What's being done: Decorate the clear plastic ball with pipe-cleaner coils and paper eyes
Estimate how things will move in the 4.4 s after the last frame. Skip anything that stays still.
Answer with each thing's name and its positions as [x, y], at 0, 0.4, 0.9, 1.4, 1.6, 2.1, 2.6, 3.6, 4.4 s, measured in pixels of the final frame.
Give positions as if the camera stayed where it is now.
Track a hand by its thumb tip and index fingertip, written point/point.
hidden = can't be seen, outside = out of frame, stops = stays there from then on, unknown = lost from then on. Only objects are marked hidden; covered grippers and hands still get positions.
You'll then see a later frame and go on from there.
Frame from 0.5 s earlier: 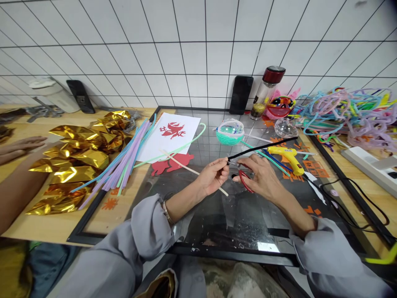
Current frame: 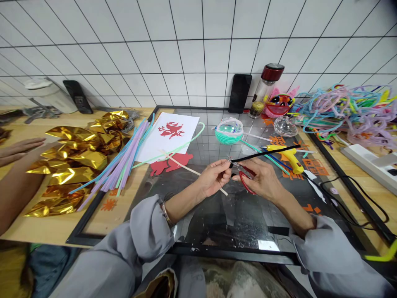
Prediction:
red-handled scissors: [244, 176] [245, 178] [246, 178] [241, 196] [229, 208] [230, 204] [230, 204] [229, 206] [253, 171]
long black pipe cleaner: [265, 153] [261, 155] [252, 161] [243, 171] [243, 171] [243, 171] [243, 171] [243, 171] [255, 153]
small black pipe-cleaner coil: [231, 165] [233, 168] [234, 168] [223, 155] [222, 155] [233, 160] [243, 171] [230, 159] [214, 147]
left hand: [234, 162]/[227, 168] [235, 165]/[230, 170] [236, 166]/[231, 171] [224, 153]/[221, 158] [224, 154]/[221, 157] [236, 158]/[232, 164] [247, 168]/[240, 176] [232, 156]/[228, 162] [217, 144]/[212, 150]
right hand: [235, 176]/[235, 166] [238, 176]/[237, 169] [240, 176]/[239, 173] [235, 195]/[233, 186] [231, 210]/[228, 203] [243, 177]/[238, 174] [244, 175]/[240, 169] [229, 209]/[232, 201] [255, 172]/[254, 168]

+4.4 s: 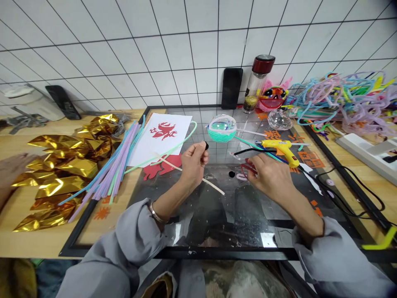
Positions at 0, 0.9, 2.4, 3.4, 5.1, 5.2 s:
yellow hot glue gun: [282, 149] [282, 149] [282, 149] [281, 145] [287, 134] [281, 137]
long black pipe cleaner: [249, 150] [235, 149] stops
small black pipe-cleaner coil: [206, 147] [237, 168] [236, 170] [232, 167] [227, 164] [228, 164]
short dark blue pipe cleaner: [270, 153] [270, 153] [270, 153] hidden [263, 145] [256, 163]
left hand: [208, 143]/[205, 149] [239, 166]/[234, 175] [229, 158]/[234, 169] [234, 164]/[230, 171] [229, 162]/[229, 167] [230, 163]/[232, 164]
right hand: [251, 169]/[249, 164] [237, 174]/[234, 168] [237, 174]/[235, 169] [272, 147]/[284, 144] [279, 141]/[287, 140] [274, 144]/[282, 141]

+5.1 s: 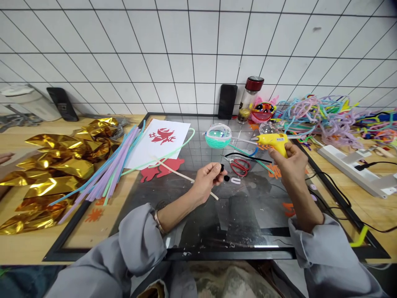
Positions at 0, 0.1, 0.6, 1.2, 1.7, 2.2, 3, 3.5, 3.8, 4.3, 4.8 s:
yellow hot glue gun: [274, 142] [269, 145] [255, 155] stops
short dark blue pipe cleaner: [254, 152] [249, 168] [238, 176] stops
right hand: [268, 149]/[275, 148] [264, 151]/[271, 149] [251, 163]/[263, 169] [249, 163]/[263, 170] [251, 163]/[262, 169] [252, 164]/[262, 170] [252, 164]/[264, 173] [254, 165]/[268, 175] [253, 165]/[267, 174] stops

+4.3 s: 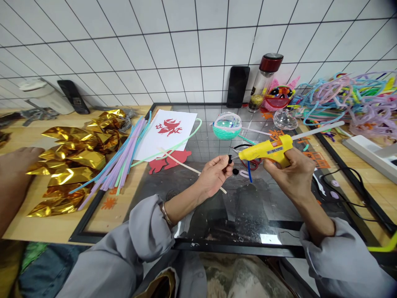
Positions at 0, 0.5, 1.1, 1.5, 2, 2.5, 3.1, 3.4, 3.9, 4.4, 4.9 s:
yellow hot glue gun: [270, 149] [270, 149] [272, 150] [271, 150] [289, 141] [286, 144] [291, 148] stops
small black pipe-cleaner coil: [230, 159] [231, 160] [231, 160] [231, 160] [233, 162] [235, 164] [232, 161] [233, 163] [236, 166] [236, 169] [235, 171]
short dark blue pipe cleaner: [249, 171] [250, 171] [250, 171] [250, 171] [249, 154] stops
left hand: [231, 156]/[228, 162] [232, 157]/[230, 163] [232, 158]/[229, 162] [232, 157]/[230, 163] [234, 160]/[231, 164] [237, 163]/[234, 167] [234, 160]/[231, 162] [235, 162]/[231, 162] [235, 164]/[234, 166] [234, 167]/[233, 171] [233, 170]/[236, 175]
right hand: [267, 159]/[281, 168] [267, 158]/[280, 168] [268, 159]/[283, 169] [268, 159]/[284, 168] [283, 148]/[294, 149] [284, 147]/[292, 151] [235, 167]/[235, 167] [235, 167]/[234, 168] [239, 168]/[238, 171] [240, 170]/[238, 174] [239, 172]/[237, 176]

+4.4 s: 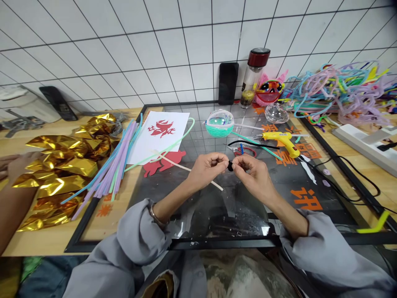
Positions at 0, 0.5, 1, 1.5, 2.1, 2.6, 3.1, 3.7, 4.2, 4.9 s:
long black pipe cleaner: [249, 143] [249, 143] [249, 143] [249, 143] [249, 143] [249, 143] [249, 143] [249, 143] [249, 143] [244, 129]
small black pipe-cleaner coil: [230, 166] [229, 167] [229, 168] [231, 170] [232, 165] [233, 167] [233, 167] [221, 152] [222, 153] [226, 158]
left hand: [228, 163]/[227, 167] [227, 167]/[231, 171] [227, 170]/[231, 175] [232, 174]/[231, 179] [233, 164]/[227, 168] [235, 168]/[228, 172] [234, 167]/[227, 170] [224, 155]/[220, 159] [223, 155]/[220, 159] [227, 159]/[224, 163]
right hand: [234, 166]/[233, 170] [234, 168]/[232, 172] [234, 170]/[231, 175] [233, 170]/[232, 174] [232, 168]/[228, 162] [232, 169]/[229, 165] [232, 171]/[227, 163] [260, 148]/[261, 160] [252, 153]/[247, 153] [255, 138]/[255, 140]

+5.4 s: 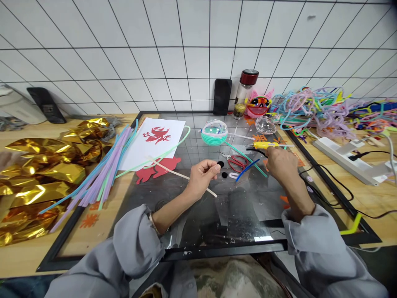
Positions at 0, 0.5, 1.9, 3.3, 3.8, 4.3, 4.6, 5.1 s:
small black pipe-cleaner coil: [220, 165] [221, 165] [226, 171] [226, 172] [226, 173] [222, 166] [225, 170] [226, 173]
short dark blue pipe cleaner: [246, 169] [239, 178] hidden [243, 173] stops
left hand: [222, 165]/[218, 170] [222, 166]/[219, 170] [226, 172]/[222, 177] [229, 174]/[223, 178] [228, 175]/[223, 179] [223, 166]/[219, 172] [227, 170]/[221, 175] [227, 173]/[222, 178]
right hand: [271, 157]/[267, 154] [246, 174]/[242, 180] [224, 177]/[229, 180] [227, 173]/[230, 178] [225, 173]/[231, 179] [228, 170]/[227, 162] [225, 175]/[221, 167] [225, 176]/[220, 174]

